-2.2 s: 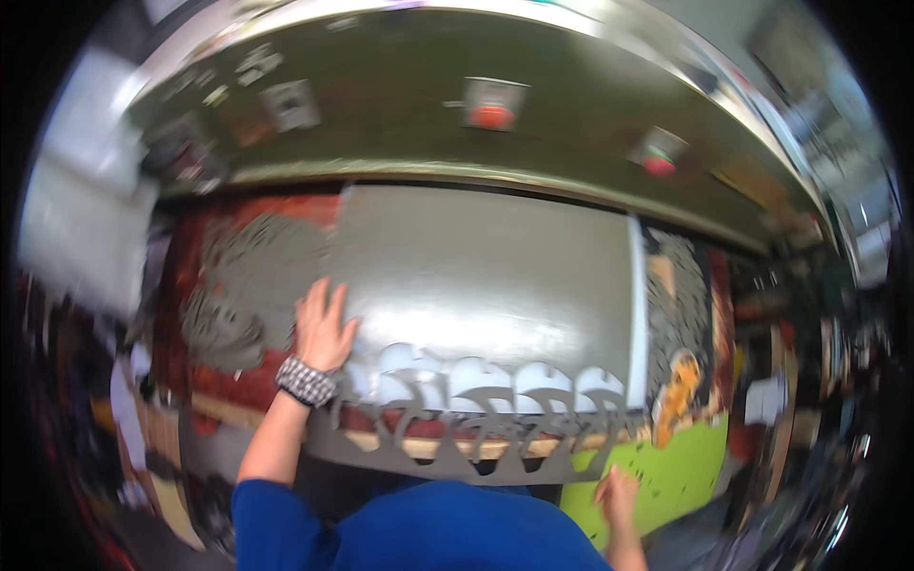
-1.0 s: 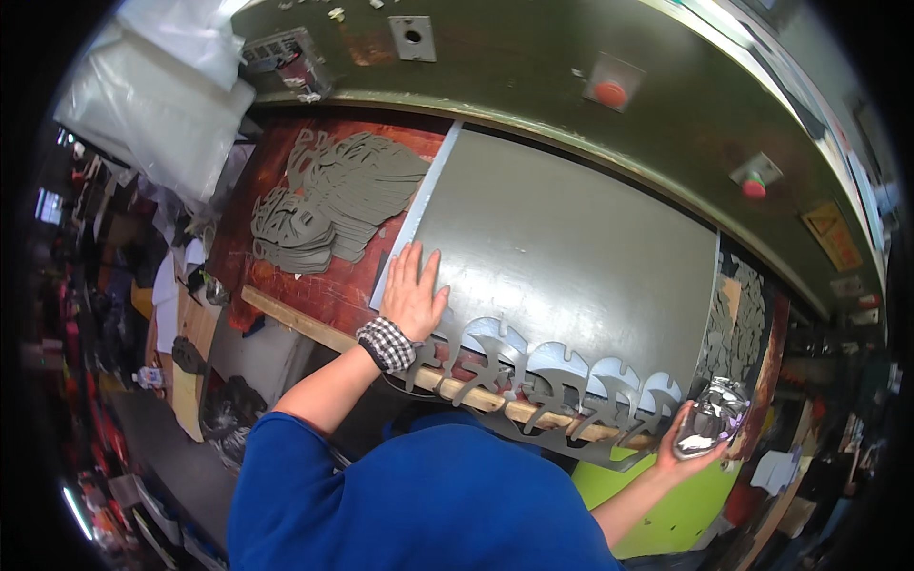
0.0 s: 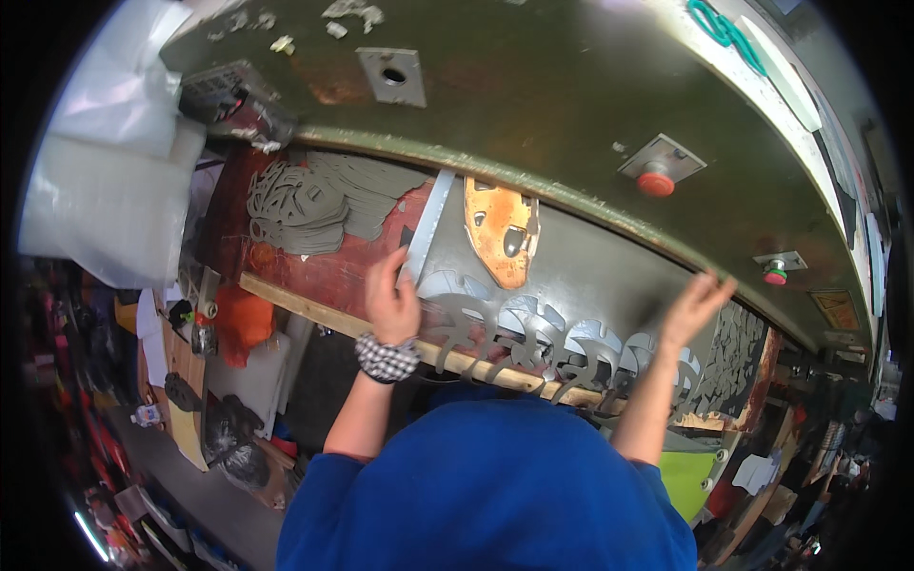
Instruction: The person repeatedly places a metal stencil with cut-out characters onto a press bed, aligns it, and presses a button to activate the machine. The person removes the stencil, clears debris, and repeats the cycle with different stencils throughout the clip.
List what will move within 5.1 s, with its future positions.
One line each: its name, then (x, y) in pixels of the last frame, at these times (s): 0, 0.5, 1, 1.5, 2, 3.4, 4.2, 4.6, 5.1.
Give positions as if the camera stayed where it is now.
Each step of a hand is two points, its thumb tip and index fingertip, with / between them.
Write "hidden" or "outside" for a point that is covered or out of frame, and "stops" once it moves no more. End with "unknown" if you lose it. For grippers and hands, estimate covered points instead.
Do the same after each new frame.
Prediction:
orange shoe-shaped metal cutting die: (501, 228) (501, 228) (501, 228) (499, 162) (539, 156) hidden (547, 292) (553, 352) (628, 387)
large gray material sheet: (578, 278) (568, 257) (567, 253) (602, 232) (600, 197) (565, 315) (584, 349) (587, 394) (587, 394)
red wooden sliding press bed: (521, 278) (504, 277) (496, 215) (537, 235) (537, 235) (518, 318) (526, 322) (523, 333) (523, 333)
gray cut-out shoe piece: hidden hidden hidden hidden (492, 186) hidden (469, 290) stops
left hand: (409, 275)/(406, 255) (436, 232)/(430, 242) (450, 242)/(445, 253) (458, 226)/(454, 206) (478, 183)/(468, 194) (415, 266)/(410, 279) (383, 330)/(386, 336) (491, 369)/(489, 358) (494, 344)/(486, 346)
right hand: (700, 277)/(732, 278) (752, 266)/(785, 286) (726, 311)/(724, 319) (483, 247)/(517, 187) (554, 227)/(576, 182) (743, 329)/(774, 361) (640, 361)/(671, 342) (526, 415)/(586, 367) (621, 450)/(650, 398)

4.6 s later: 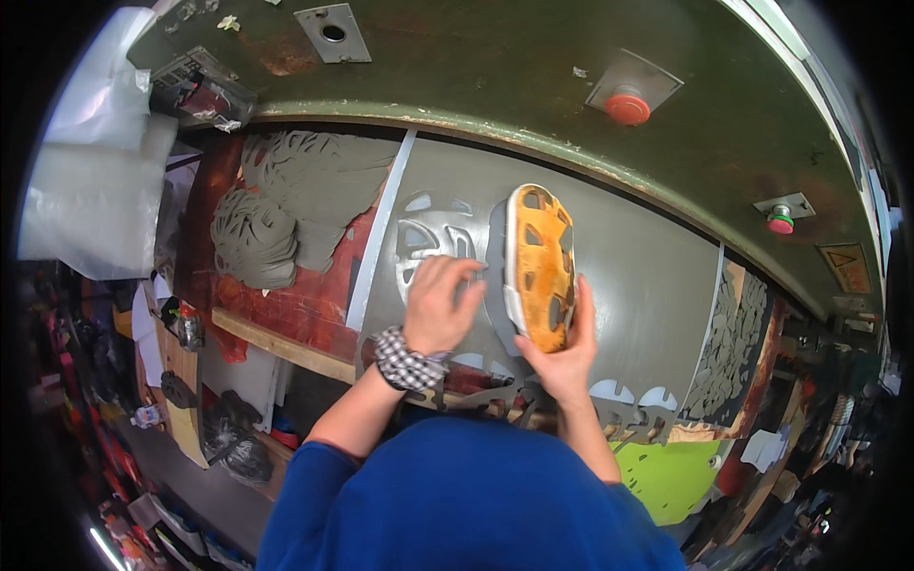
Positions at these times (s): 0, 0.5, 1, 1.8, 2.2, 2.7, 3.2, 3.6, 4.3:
orange shoe-shaped metal cutting die: (541, 266) (629, 299) (686, 409) (607, 223) (605, 224) (601, 225) (598, 225) (629, 245) (706, 326)
large gray material sheet: (593, 271) (593, 271) (593, 271) (558, 248) (552, 231) (581, 221) (535, 264) (571, 254) (571, 254)
red wooden sliding press bed: (514, 278) (514, 278) (514, 278) (512, 276) (516, 268) (568, 229) (530, 278) (539, 262) (539, 262)
gray cut-out shoe piece: (498, 278) (517, 276) (536, 217) stops
gray cut-out shoe piece: hidden hidden hidden hidden hidden hidden hidden (585, 253) (562, 266)
left hand: (474, 281)/(471, 269) (477, 263)/(469, 268) (454, 251)/(446, 251) (367, 251)/(359, 243) (380, 175)/(376, 190) (354, 159)/(351, 164) (350, 250)/(353, 258) (519, 232)/(519, 221) (555, 221)/(539, 239)
right hand: (517, 337)/(578, 277) (633, 370)/(655, 315) (670, 451)/(680, 410) (618, 265)/(691, 239) (737, 205)/(785, 246) (698, 265)/(697, 269) (586, 269)/(639, 239) (601, 297)/(639, 274) (704, 363)/(694, 331)

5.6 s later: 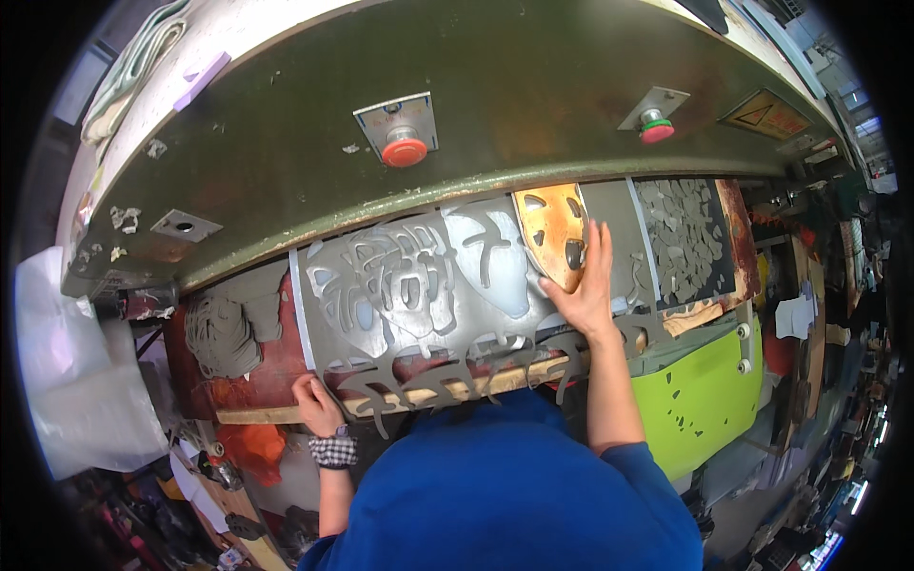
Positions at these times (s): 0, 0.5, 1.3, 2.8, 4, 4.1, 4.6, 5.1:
orange shoe-shaped metal cutting die: (553, 233) (555, 218) (558, 197) (641, 294) (593, 223) (589, 215) stops
large gray material sheet: (471, 293) (446, 262) (441, 279) (493, 293) (449, 285) (443, 278) (426, 261) (448, 237)
red wooden sliding press bed: (471, 300) (455, 278) (366, 303) (513, 306) (470, 288) (465, 281) (456, 264) (466, 250)
gray cut-out shoe piece: hidden hidden hidden (464, 283) (380, 273) stops
left hand: (309, 377)/(306, 374) (293, 291)/(299, 300) (324, 309)/(329, 318) (432, 274)/(448, 283) (311, 385)/(306, 381) (305, 369)/(302, 366) (281, 277)/(279, 274) (278, 271)/(286, 280)
right hand: (545, 280)/(597, 225) (606, 117)/(692, 123) (609, 222)/(614, 214) (665, 331)/(648, 305) (584, 267)/(629, 229) (587, 243)/(628, 211) (583, 112)/(660, 118) (603, 201)/(603, 213)

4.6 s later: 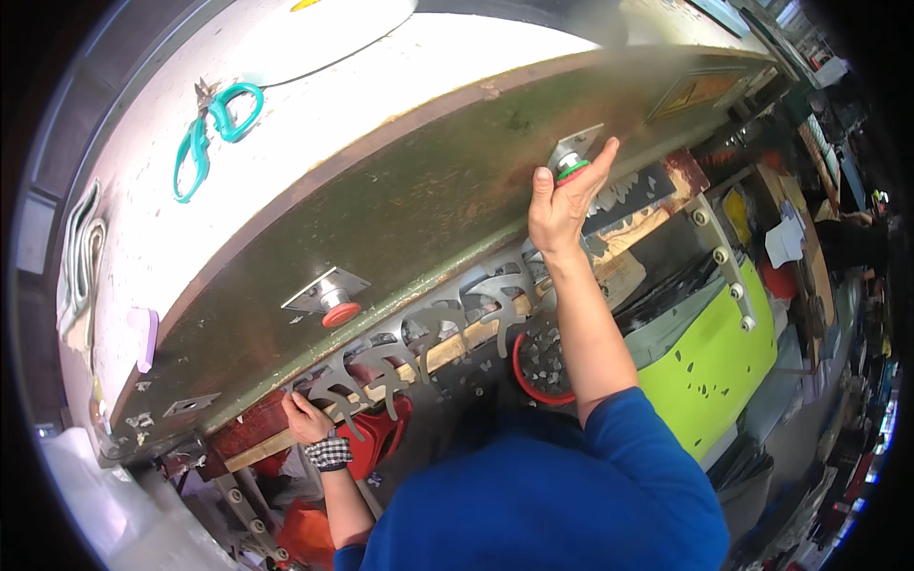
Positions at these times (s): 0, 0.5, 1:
large gray material sheet: (421, 335) (434, 312) (444, 353)
red wooden sliding press bed: (450, 328) (455, 317) (472, 342)
left hand: (296, 396)/(292, 392) (290, 390)/(300, 394) (290, 460)/(298, 456)
right hand: (529, 166)/(610, 140) (571, 223)/(574, 232) (569, 310)/(590, 263)

